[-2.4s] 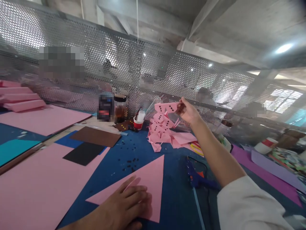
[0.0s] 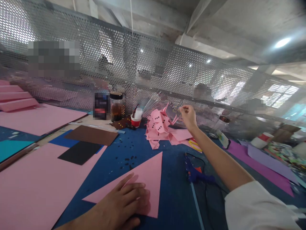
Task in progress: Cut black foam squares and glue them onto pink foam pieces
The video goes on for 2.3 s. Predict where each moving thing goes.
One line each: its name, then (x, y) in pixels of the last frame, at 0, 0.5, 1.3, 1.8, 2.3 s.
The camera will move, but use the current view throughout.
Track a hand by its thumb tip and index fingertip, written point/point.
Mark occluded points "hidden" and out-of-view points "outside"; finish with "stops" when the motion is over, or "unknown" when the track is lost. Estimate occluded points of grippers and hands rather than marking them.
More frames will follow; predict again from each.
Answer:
blue hot glue gun: (192, 172) (192, 172) (195, 172) (207, 179) (211, 183)
left hand: (139, 218)/(152, 207) (137, 219)/(151, 209) (139, 220)/(154, 204) (141, 222)/(157, 211) (140, 220)/(156, 209)
right hand: (180, 108)/(180, 108) (154, 147)/(152, 146) (202, 179)/(200, 172) (214, 175)/(212, 172) unknown

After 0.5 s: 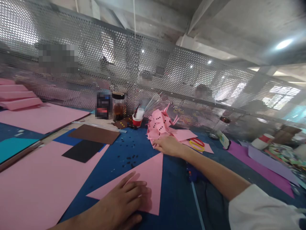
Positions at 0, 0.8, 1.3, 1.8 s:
blue hot glue gun: (193, 173) (196, 172) (208, 179) (212, 182)
left hand: (139, 215)/(152, 206) (141, 216)/(156, 201) (143, 219)/(158, 208) (142, 216)/(157, 206)
right hand: (156, 146)/(153, 145) (203, 179)/(200, 171) (214, 174)/(212, 172) unknown

